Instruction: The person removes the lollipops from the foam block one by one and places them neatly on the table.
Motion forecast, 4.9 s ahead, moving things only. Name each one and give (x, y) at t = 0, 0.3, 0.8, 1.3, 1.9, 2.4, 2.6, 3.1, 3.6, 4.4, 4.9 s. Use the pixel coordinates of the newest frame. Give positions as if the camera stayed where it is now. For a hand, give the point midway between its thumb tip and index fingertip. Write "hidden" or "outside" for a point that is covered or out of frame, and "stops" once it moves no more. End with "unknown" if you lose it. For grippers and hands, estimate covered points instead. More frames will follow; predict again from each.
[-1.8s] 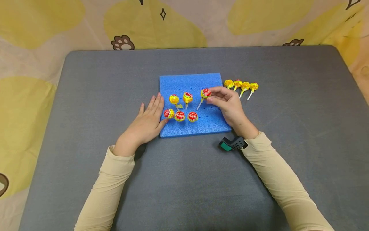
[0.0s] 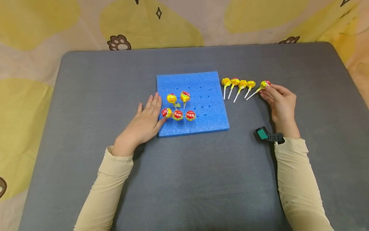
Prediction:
right hand: (265, 85) (262, 86) (259, 85) (260, 87) (264, 85) (263, 82) (259, 81) (246, 83) (225, 93) (194, 115) (190, 117)

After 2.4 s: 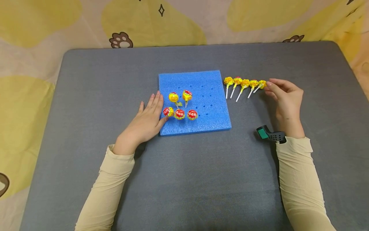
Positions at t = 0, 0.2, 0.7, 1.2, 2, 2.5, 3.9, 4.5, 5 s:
yellow and red wrapped lollipop: (193, 115) (193, 115) (193, 115) (193, 115) (193, 115) (193, 115) (201, 108) (215, 100) (234, 92)
right hand: (266, 81) (262, 80) (249, 83) (227, 92) (196, 115) (192, 116) (200, 109) (216, 97) (236, 89)

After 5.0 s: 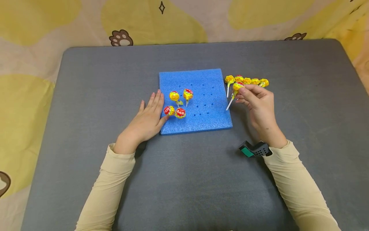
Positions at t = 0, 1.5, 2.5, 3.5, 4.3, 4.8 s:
yellow and red wrapped lollipop: (236, 91) (235, 106) stops
right hand: (238, 88) (233, 102) (236, 106) (211, 94) (192, 93) (188, 95)

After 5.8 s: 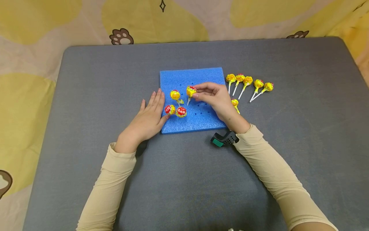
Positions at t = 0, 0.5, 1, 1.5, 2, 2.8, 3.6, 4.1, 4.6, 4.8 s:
yellow and red wrapped lollipop: (191, 94) (195, 90) (206, 96) (223, 92) (241, 90) (246, 100) (243, 104) stops
right hand: (191, 92) (198, 88) (209, 93) (227, 87) (244, 87) (248, 95) (242, 101) (241, 101) (245, 100) (247, 97)

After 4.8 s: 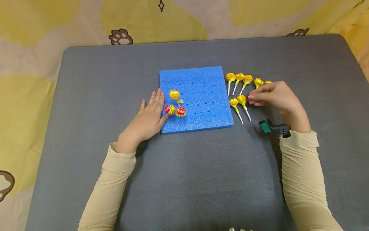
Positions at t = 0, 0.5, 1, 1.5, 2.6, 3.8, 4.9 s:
yellow and red wrapped lollipop: (181, 112) (181, 112) (181, 112) (181, 112) (181, 111) (193, 98) (221, 96)
right hand: (247, 96) (231, 93) (215, 97) (195, 104) (179, 112) (194, 96) (223, 93)

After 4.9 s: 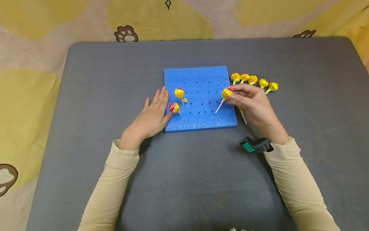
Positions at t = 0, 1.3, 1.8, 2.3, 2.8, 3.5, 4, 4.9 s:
yellow and red wrapped lollipop: (225, 96) (252, 93) (258, 97) (258, 102) (255, 104) stops
right hand: (228, 93) (254, 89) (259, 92) (258, 97) (254, 99) (257, 100) (259, 99) (235, 88)

